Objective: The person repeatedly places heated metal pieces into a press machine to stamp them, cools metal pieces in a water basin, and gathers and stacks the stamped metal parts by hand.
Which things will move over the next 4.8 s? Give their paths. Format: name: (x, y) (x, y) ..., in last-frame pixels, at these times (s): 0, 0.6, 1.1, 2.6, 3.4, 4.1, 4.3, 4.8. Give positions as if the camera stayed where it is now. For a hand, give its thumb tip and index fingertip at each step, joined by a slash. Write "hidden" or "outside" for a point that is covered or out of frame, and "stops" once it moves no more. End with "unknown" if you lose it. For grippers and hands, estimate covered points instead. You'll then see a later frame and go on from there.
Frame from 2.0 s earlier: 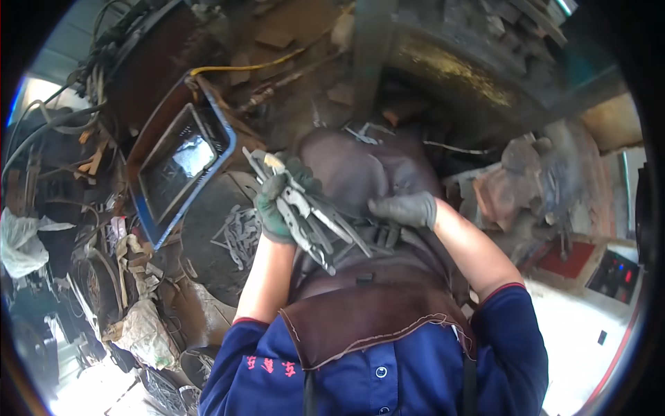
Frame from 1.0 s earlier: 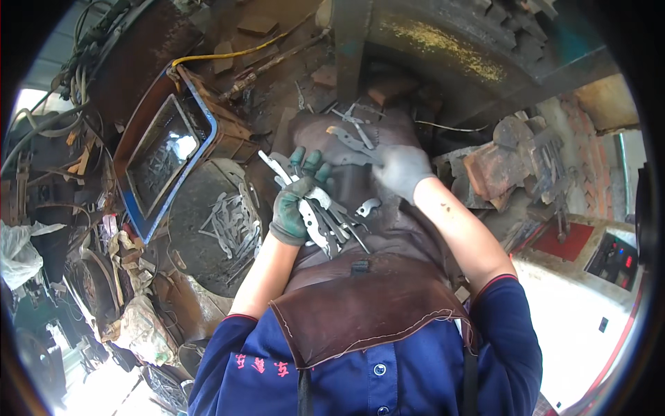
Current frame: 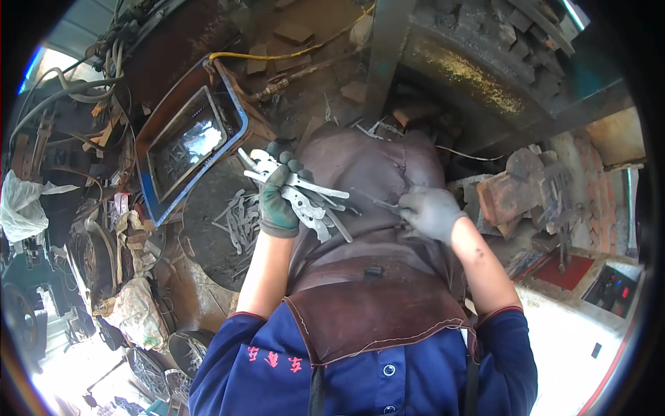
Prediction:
bundle of flat gray metal parts: (299, 196) (383, 195) (374, 206) (462, 200) (444, 193) (441, 195) (440, 193) (437, 188)
smaller bunch of metal plier blanks: hidden hidden hidden (237, 219) (264, 220) (275, 242) (280, 239) (225, 225)
left hand: (283, 172)/(272, 148) (399, 187)/(403, 162) (377, 159)/(393, 146) (438, 203)/(434, 159) (285, 237)/(270, 230) (289, 246)/(282, 242) (297, 236)/(289, 231) (242, 229)/(248, 220)
right hand: (406, 207)/(409, 203) (395, 118)/(377, 118) (417, 167)/(400, 158) (483, 175)/(473, 164) (461, 160)/(453, 157) (463, 163)/(450, 153) (461, 163)/(448, 153) (455, 158)/(441, 151)

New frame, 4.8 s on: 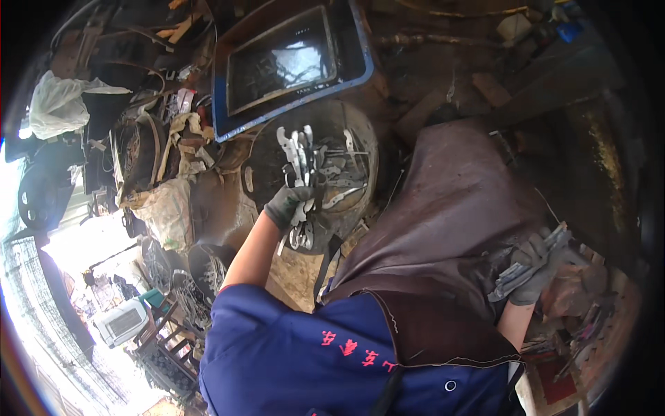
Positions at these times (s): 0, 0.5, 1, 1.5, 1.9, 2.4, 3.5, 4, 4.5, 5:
bundle of flat gray metal parts: (528, 264) (514, 234) (567, 200) (586, 286) (588, 321) (582, 314) (592, 231) (540, 304) (514, 280) (511, 282)
smaller bunch of metal plier blanks: (298, 185) (534, 230) hidden hidden hidden hidden hidden hidden hidden hidden
left hand: (316, 194)/(325, 183) (510, 224)/(522, 205) (584, 185)/(584, 193) (593, 286)/(602, 276) (571, 332)/(596, 310) (558, 319)/(582, 307) (600, 225)/(602, 232) (546, 296)/(551, 295) (523, 272)/(526, 281) (512, 271)/(535, 277)
right hand: (558, 250)/(551, 233) (526, 212)/(510, 201) (594, 169)/(582, 164) (605, 279)/(605, 262) (586, 322)/(598, 315) (581, 340)/(596, 312) (611, 212)/(603, 219) (580, 294)/(574, 237) (550, 239)/(551, 221) (535, 301)/(527, 301)

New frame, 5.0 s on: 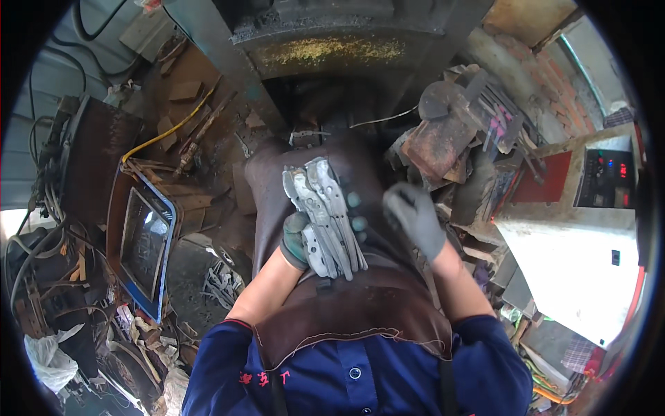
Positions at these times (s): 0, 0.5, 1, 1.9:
bundle of flat gray metal parts: (324, 216) (324, 213) (327, 202) (311, 207)
left hand: (303, 214)/(351, 186) (307, 205)/(329, 204) (316, 194)/(350, 179) (304, 213)/(333, 174)
right hand: (387, 191)/(385, 200) (307, 166)/(285, 163) (320, 140)/(316, 149) (340, 216)/(359, 210)

